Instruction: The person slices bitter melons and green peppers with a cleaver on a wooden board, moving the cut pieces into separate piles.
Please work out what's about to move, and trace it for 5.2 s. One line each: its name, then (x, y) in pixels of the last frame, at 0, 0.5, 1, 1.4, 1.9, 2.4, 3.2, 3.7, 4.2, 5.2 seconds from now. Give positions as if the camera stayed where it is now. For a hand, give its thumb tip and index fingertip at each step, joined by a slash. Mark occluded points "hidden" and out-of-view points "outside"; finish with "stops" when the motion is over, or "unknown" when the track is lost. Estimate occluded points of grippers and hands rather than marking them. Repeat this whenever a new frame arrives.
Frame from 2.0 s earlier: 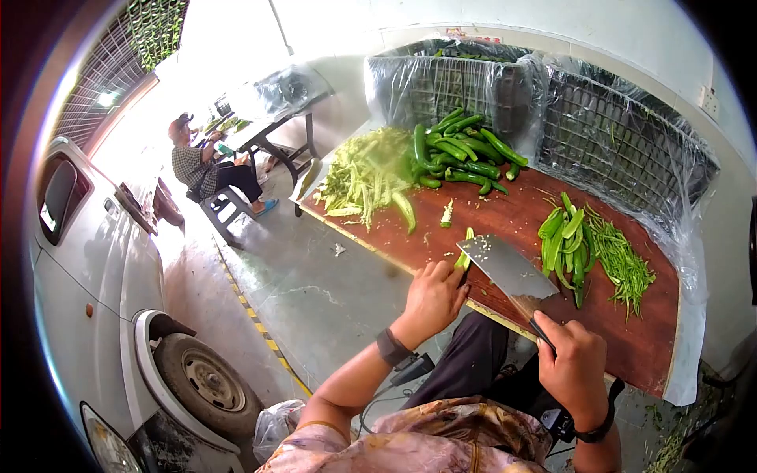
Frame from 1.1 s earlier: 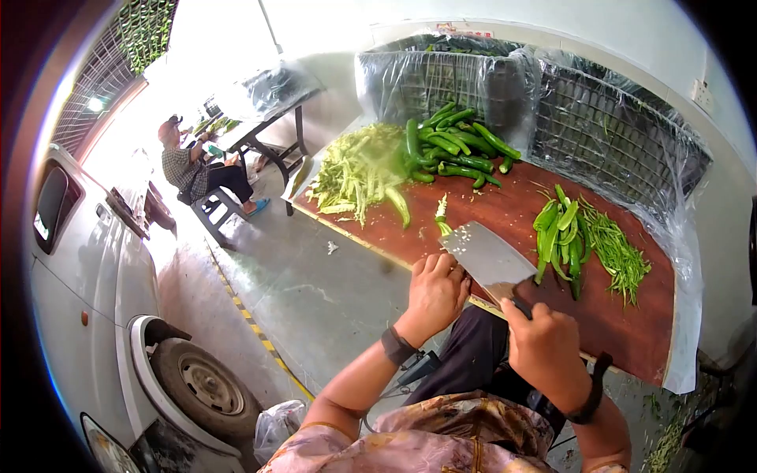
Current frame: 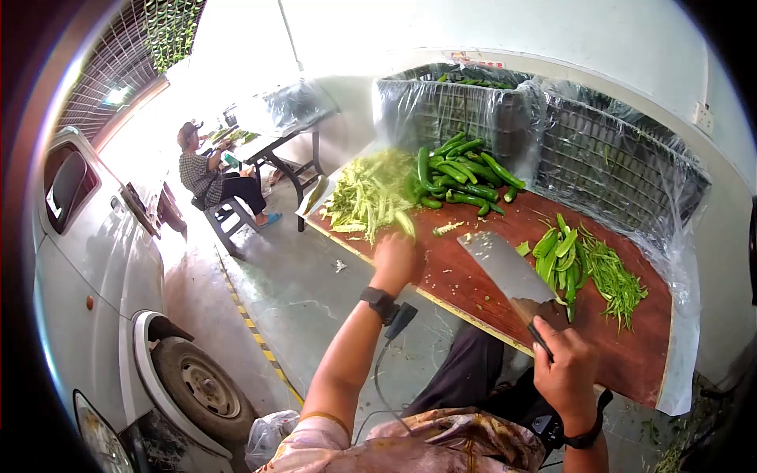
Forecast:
steel cleaver with black handle: (509, 272) (481, 276) (477, 288) (473, 292) (476, 278) (466, 277) (468, 277) (463, 277) (469, 234) (480, 281)
curved green pepper half: (405, 222) (403, 228) (423, 257) (425, 255) (421, 256) (424, 255) (428, 253) (431, 251) (425, 251) (429, 269)
left hand: (417, 246)/(411, 242) (423, 247)/(415, 248) (433, 288)/(433, 282) (433, 293)/(432, 290) (440, 292)/(441, 287) (434, 297)/(441, 290) (439, 301)/(442, 285) (439, 301)/(440, 292) (438, 297)/(443, 277) (432, 276)/(432, 270)
right hand: (540, 344)/(539, 316) (519, 342)/(513, 315) (511, 355)/(507, 328) (502, 360)/(495, 333) (504, 349)/(497, 323) (495, 346)/(484, 313) (488, 345)/(483, 318) (480, 341)/(476, 322) (497, 284)/(490, 258) (512, 342)/(506, 315)

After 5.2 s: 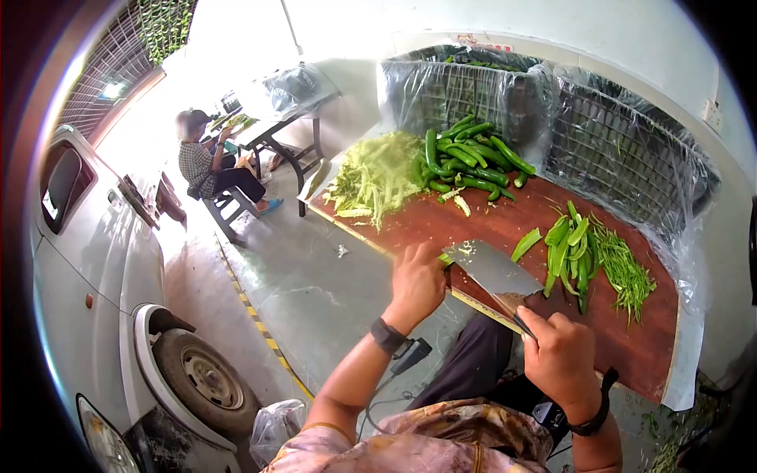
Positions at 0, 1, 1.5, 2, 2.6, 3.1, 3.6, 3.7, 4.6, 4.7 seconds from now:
steel cleaver with black handle: (496, 271) (496, 278) (483, 276) (470, 261) (472, 251) (471, 251) (456, 246) (447, 229) (530, 216) (544, 211)
curved green pepper half: (445, 259) (450, 248) (444, 242) (432, 235) (429, 228) (429, 228) (423, 227) (426, 227) (448, 226) (495, 237)
left hand: (443, 264)/(443, 258) (452, 282)/(451, 273) (454, 283)/(449, 277) (452, 281)/(447, 275) (438, 264)/(438, 250) (444, 267)/(442, 258) (445, 268)/(443, 260) (447, 271)/(445, 259) (454, 252)/(468, 238) (487, 244)/(502, 222)
right hand: (528, 335)/(523, 307) (521, 346)/(515, 318) (504, 353)/(499, 321) (487, 329)/(481, 299) (506, 295)/(500, 274) (501, 303)/(493, 279) (487, 313)/(475, 284) (468, 282)/(459, 262) (567, 282)/(569, 259) (579, 286)/(581, 261)

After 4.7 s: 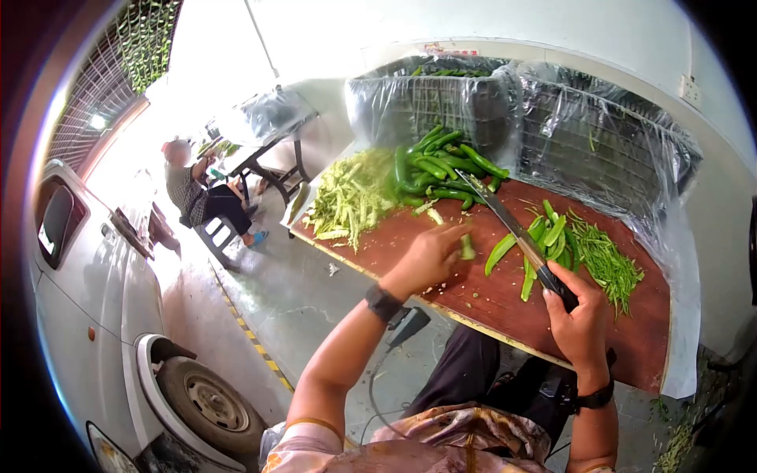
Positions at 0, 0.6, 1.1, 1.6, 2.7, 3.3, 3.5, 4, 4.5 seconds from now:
steel cleaver with black handle: (505, 218) (518, 245) (480, 256) (507, 265) (505, 297) (497, 299) (497, 299) (491, 291) (484, 292)
curved green pepper half: (467, 246) hidden hidden hidden (508, 243) stops
long green pepper: (401, 169) (401, 169) (398, 171) (441, 258) (461, 279) (459, 285) (459, 283) (450, 271) (448, 276)
left hand: (458, 255)/(470, 231) (400, 207)/(398, 199) (400, 193)/(401, 188) (414, 273)/(427, 256) (450, 290)/(463, 264) (452, 290)/(464, 263) (453, 288)/(465, 259) (458, 280)/(468, 253) (425, 271)/(435, 251)
right hand: (549, 289)/(550, 264) (553, 315)/(555, 289) (529, 305)/(522, 290) (539, 315)/(526, 310) (522, 353)/(507, 356) (507, 358)/(497, 366) (505, 359)/(496, 367) (491, 346)/(483, 355) (495, 345)/(482, 352)

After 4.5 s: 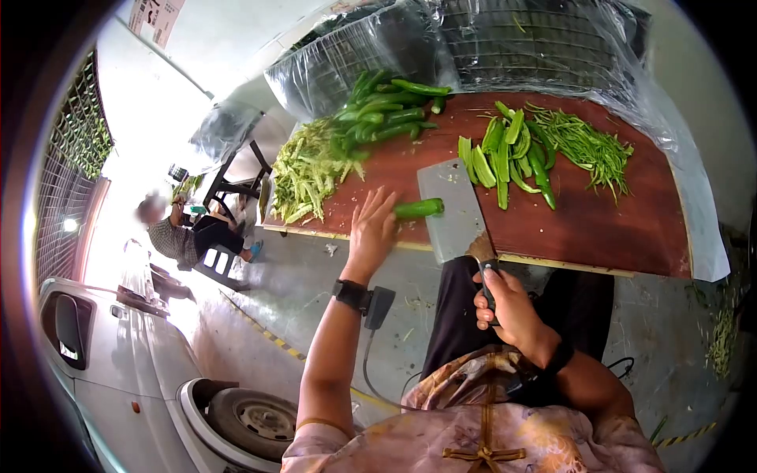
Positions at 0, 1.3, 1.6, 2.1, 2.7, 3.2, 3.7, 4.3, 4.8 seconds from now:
steel cleaver with black handle: (454, 213) (410, 199) (413, 207) (400, 205) (390, 194) (474, 150) (446, 194) (446, 216) (425, 202)
long green pepper: (414, 209) (414, 206) (411, 202) (405, 189) (408, 158) (348, 174) stops
green pepper half: hidden hidden (412, 186) (412, 186) (412, 186) (412, 186) (360, 194) (342, 204) (337, 199)
left hand: (390, 213)/(393, 190) (380, 214)/(379, 199) (383, 219)/(380, 205) (383, 215)/(380, 208) (388, 190)/(387, 190) (377, 207)/(373, 194) (415, 222)/(412, 215) (419, 233)/(416, 227) (420, 234)/(418, 226)
right hand: (486, 267)/(475, 278) (427, 250)/(422, 260) (434, 262)/(428, 271) (415, 263)/(415, 272) (406, 249)/(404, 258) (514, 227)/(506, 224) (517, 253)/(500, 219) (506, 280)/(478, 257) (482, 260)/(459, 240)

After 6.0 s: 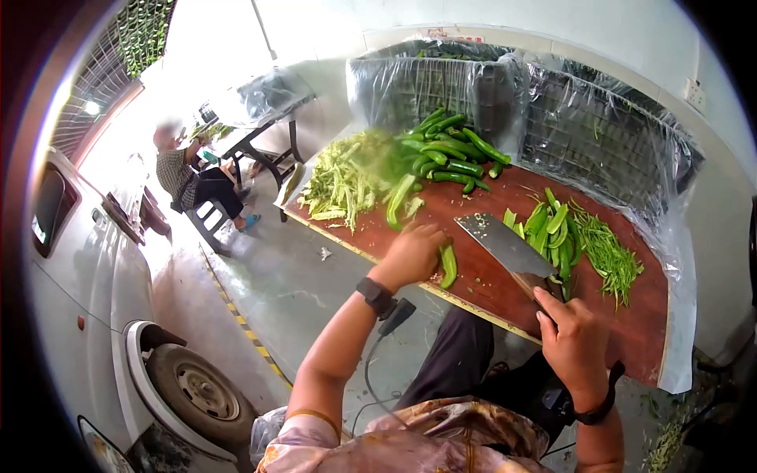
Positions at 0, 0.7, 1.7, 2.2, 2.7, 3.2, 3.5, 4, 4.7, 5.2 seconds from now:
steel cleaver with black handle: (506, 250) (493, 269) (457, 250) (497, 211) (571, 225) (513, 253) (484, 264) (478, 219) (438, 204) (471, 267)
long green pepper: (399, 201) (399, 201) (399, 201) (399, 201) (399, 201) (401, 197) (416, 230) (429, 242) stops
green pepper half: (448, 265) (436, 236) (416, 217) (426, 212) hidden hidden hidden hidden hidden hidden
dark green pepper piece: hidden hidden hidden hidden (535, 226) (532, 238) (530, 246) stops
left hand: (438, 253)/(448, 239) (452, 280)/(450, 270) (448, 278)/(448, 271) (442, 248)/(443, 233) (501, 224)/(496, 218) (411, 234)/(408, 220) (433, 271)/(430, 260) (403, 270)/(405, 263) (398, 246)/(409, 234) (402, 239)/(403, 233)
right hand: (543, 314)/(538, 287) (534, 330)/(517, 307) (489, 309)/(478, 287) (534, 279)/(529, 249) (594, 307)/(601, 275) (546, 321)/(544, 296) (523, 330)/(516, 306) (523, 287)/(519, 271) (481, 264)/(478, 253) (516, 311)/(516, 280)

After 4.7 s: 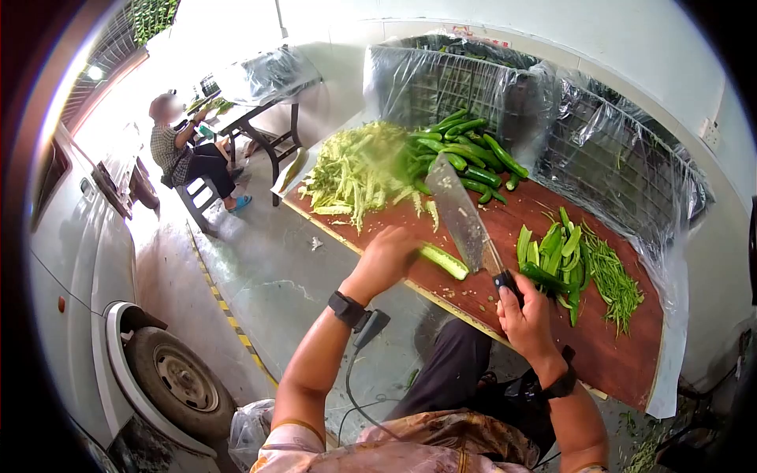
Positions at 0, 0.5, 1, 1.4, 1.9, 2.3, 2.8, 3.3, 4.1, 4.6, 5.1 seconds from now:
steel cleaver with black handle: (461, 216) (494, 290) (464, 279) (456, 275) (497, 303) (524, 294) (486, 287) (470, 270) (457, 249) (443, 231) (428, 207)
long green pepper: (441, 260) (445, 257) (446, 259) (445, 260) (448, 260) (433, 234) (433, 234) (423, 231) (412, 226) (403, 226) (414, 228)
left hand: (410, 253)/(423, 242) (414, 246)/(415, 241) (409, 251)/(415, 246) (408, 253)/(414, 243) (408, 253)/(414, 248) (425, 269)/(428, 258) (432, 287)/(436, 275) (434, 284)/(435, 273) (425, 273)/(427, 258) stops
right hand: (501, 286)/(497, 273) (536, 339)/(539, 307) (520, 336)/(521, 305) (511, 338)/(515, 307) (558, 359)/(562, 328) (566, 365)/(571, 332) (524, 351)/(507, 325) (494, 335)/(485, 310) (474, 310)/(461, 282) (455, 285)/(446, 260) (472, 244)/(467, 217)

